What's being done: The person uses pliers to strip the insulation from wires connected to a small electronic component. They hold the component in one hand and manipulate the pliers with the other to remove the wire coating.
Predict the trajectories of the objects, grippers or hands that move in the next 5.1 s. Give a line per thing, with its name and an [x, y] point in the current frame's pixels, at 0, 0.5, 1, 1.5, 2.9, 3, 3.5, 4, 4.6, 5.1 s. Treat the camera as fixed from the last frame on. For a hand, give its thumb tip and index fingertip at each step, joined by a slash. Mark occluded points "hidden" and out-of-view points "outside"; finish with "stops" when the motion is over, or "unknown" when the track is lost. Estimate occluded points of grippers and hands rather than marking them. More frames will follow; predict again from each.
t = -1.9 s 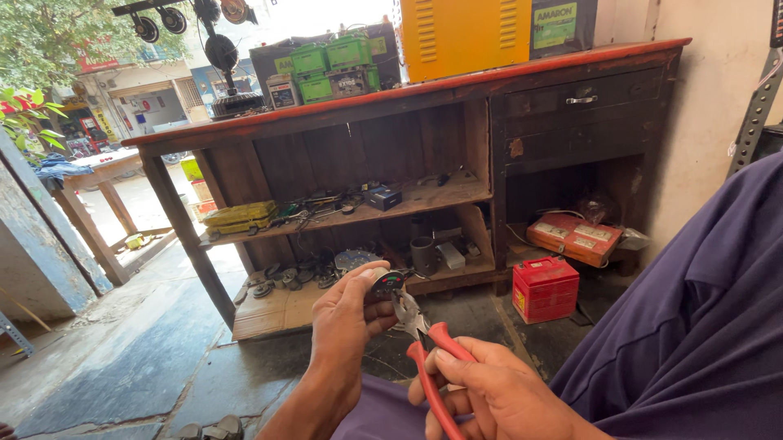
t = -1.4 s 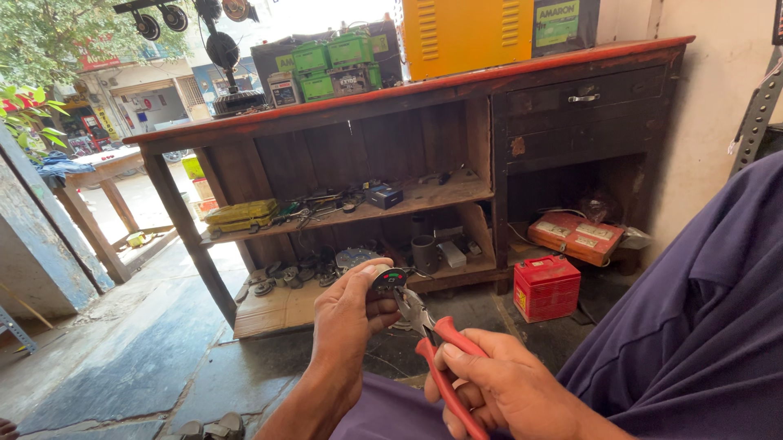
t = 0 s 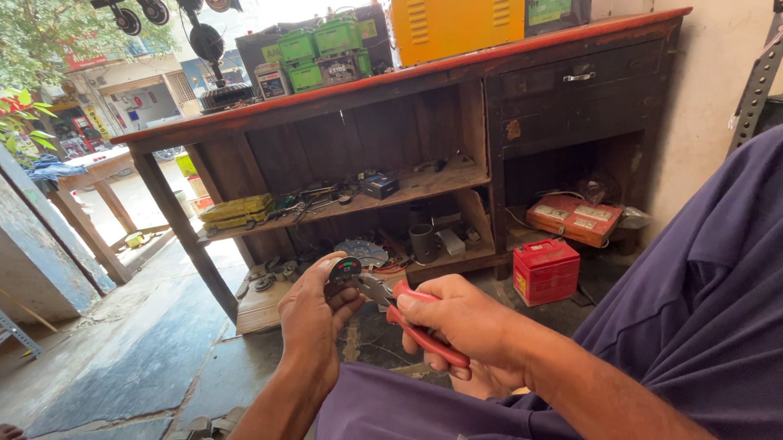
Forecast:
red-handled pliers: [405, 310] [395, 304] [393, 307] [394, 307] [396, 303] [394, 302] [389, 312] [394, 312] [401, 312] [393, 303]
left hand: [326, 265]/[345, 259] [320, 265]/[342, 259] [312, 260]/[332, 248] [313, 261]/[339, 249] [311, 263]/[333, 252] [310, 262]/[331, 249] [309, 258]/[333, 248] [316, 255]/[338, 246] stops
right hand: [399, 297]/[399, 327] [403, 287]/[387, 318] [404, 288]/[387, 324] [407, 287]/[388, 324] [396, 320]/[416, 318] [390, 323]/[403, 332] [397, 297]/[380, 326] [397, 294]/[387, 324] [396, 306]/[398, 340] [396, 329]/[420, 322]

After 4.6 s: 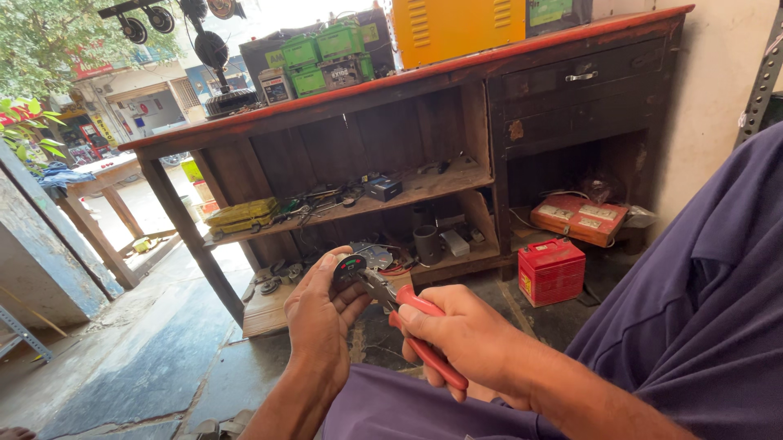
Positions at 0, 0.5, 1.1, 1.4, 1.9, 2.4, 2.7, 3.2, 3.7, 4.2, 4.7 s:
left hand: [327, 259]/[350, 251] [324, 256]/[344, 249] [323, 265]/[344, 254] [325, 253]/[350, 255] [324, 255]/[351, 256] [327, 254]/[354, 255] [324, 252]/[354, 252] [327, 255]/[352, 255] [328, 254]/[354, 254] [337, 256]/[361, 253] [346, 261]/[362, 253]
right hand: [401, 308]/[403, 342] [402, 331]/[425, 324] [408, 295]/[387, 323] [411, 293]/[387, 323] [411, 290]/[384, 323] [414, 290]/[389, 322] [413, 292]/[391, 322] [412, 290]/[382, 323] [413, 288]/[384, 328] [416, 290]/[393, 324] [414, 296]/[404, 330]

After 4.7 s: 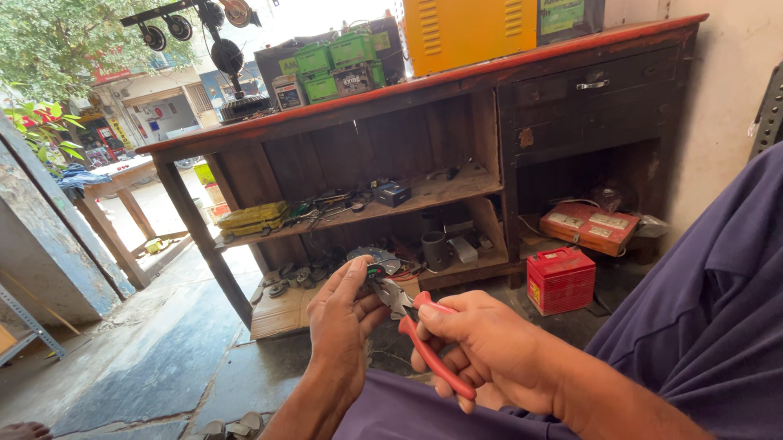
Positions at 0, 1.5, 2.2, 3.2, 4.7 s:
right hand: [424, 302]/[414, 335] [425, 300]/[406, 331] [415, 336]/[430, 351] [425, 300]/[404, 327] [424, 303]/[412, 335]

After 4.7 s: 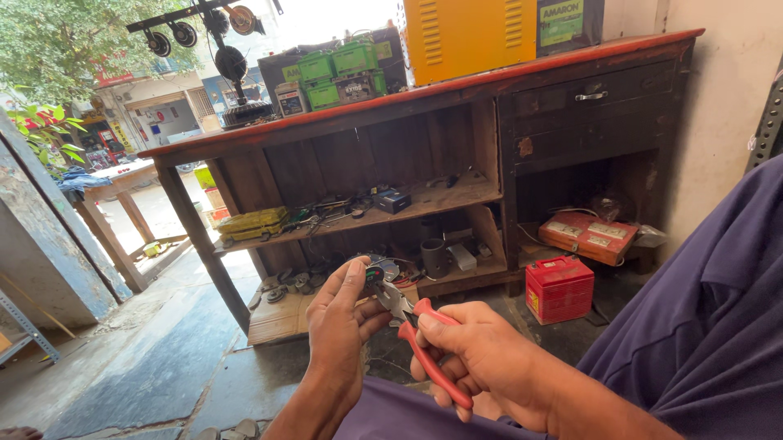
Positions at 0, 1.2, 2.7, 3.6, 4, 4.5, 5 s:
left hand: [355, 266]/[373, 261] [342, 267]/[366, 266] [348, 267]/[371, 265] [353, 266]/[373, 263] [355, 263]/[373, 260] [340, 258]/[362, 253] [346, 259]/[368, 253]
right hand: [424, 311]/[412, 344] [421, 309]/[391, 340] [422, 304]/[393, 344] [420, 322]/[411, 351] [416, 338]/[440, 350] [411, 329]/[405, 344] [425, 307]/[400, 334]

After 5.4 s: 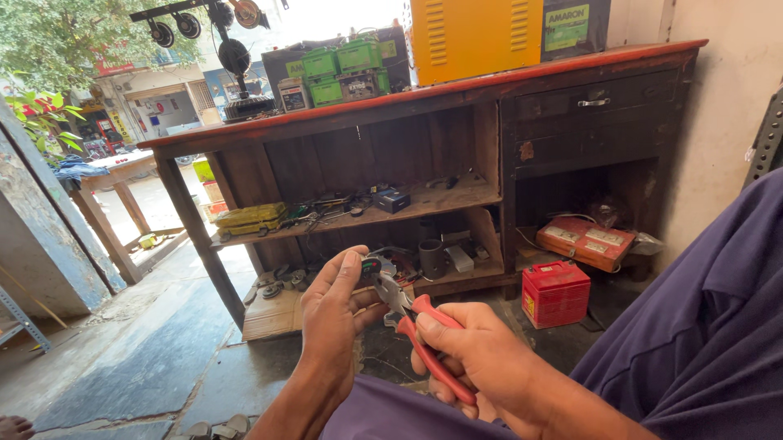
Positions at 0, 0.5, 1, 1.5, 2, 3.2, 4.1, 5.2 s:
small round black electronic component: [368, 269] [366, 283] [368, 286] [367, 282] [369, 282] [369, 279] [361, 273] [370, 278]
left hand: [352, 256]/[370, 251] [350, 271]/[366, 266] [347, 272]/[368, 273] [351, 266]/[371, 267] [348, 267]/[367, 267] [351, 267]/[371, 265] [337, 261]/[364, 255] [353, 265]/[373, 262]
right hand: [421, 313]/[411, 342] [417, 315]/[393, 343] [420, 309]/[386, 340] [418, 310]/[396, 338] [424, 304]/[393, 338] [429, 310]/[405, 331] [424, 305]/[391, 341] [415, 322]/[409, 355]

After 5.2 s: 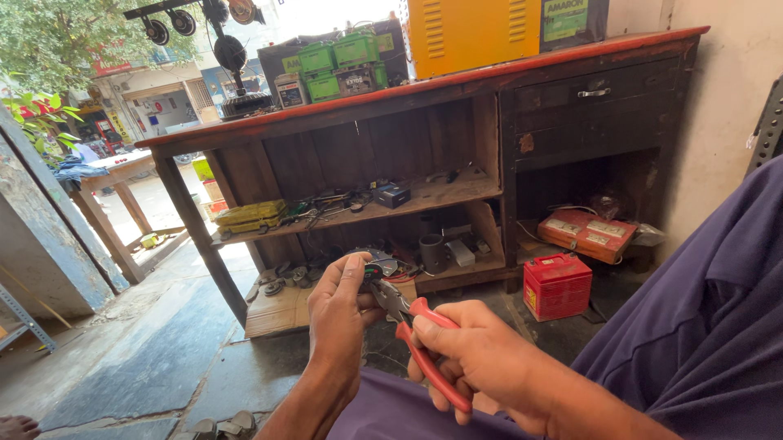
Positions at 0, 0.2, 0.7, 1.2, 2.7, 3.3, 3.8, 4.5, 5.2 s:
red-handled pliers: [416, 325] [416, 326] [405, 324] [411, 318] [412, 318] [416, 314] [411, 324] [398, 347] [387, 366]
small round black electronic component: [371, 274] [372, 276] [360, 268] [364, 269] [366, 266] [370, 269] [364, 284] [407, 317] [394, 320]
left hand: [353, 261]/[373, 258] [354, 262]/[374, 260] [338, 256]/[363, 256] [344, 259]/[365, 255] [344, 252]/[370, 248] [349, 254]/[373, 252] [344, 272]/[373, 274] [391, 304]/[420, 325] [377, 313]/[411, 324]
right hand: [416, 317]/[410, 350] [407, 331]/[429, 376] [401, 326]/[400, 344] [419, 305]/[393, 331] [423, 303]/[397, 333] [405, 329]/[424, 347] [413, 349]/[439, 347] [395, 375]/[420, 364] [388, 384]/[403, 382]

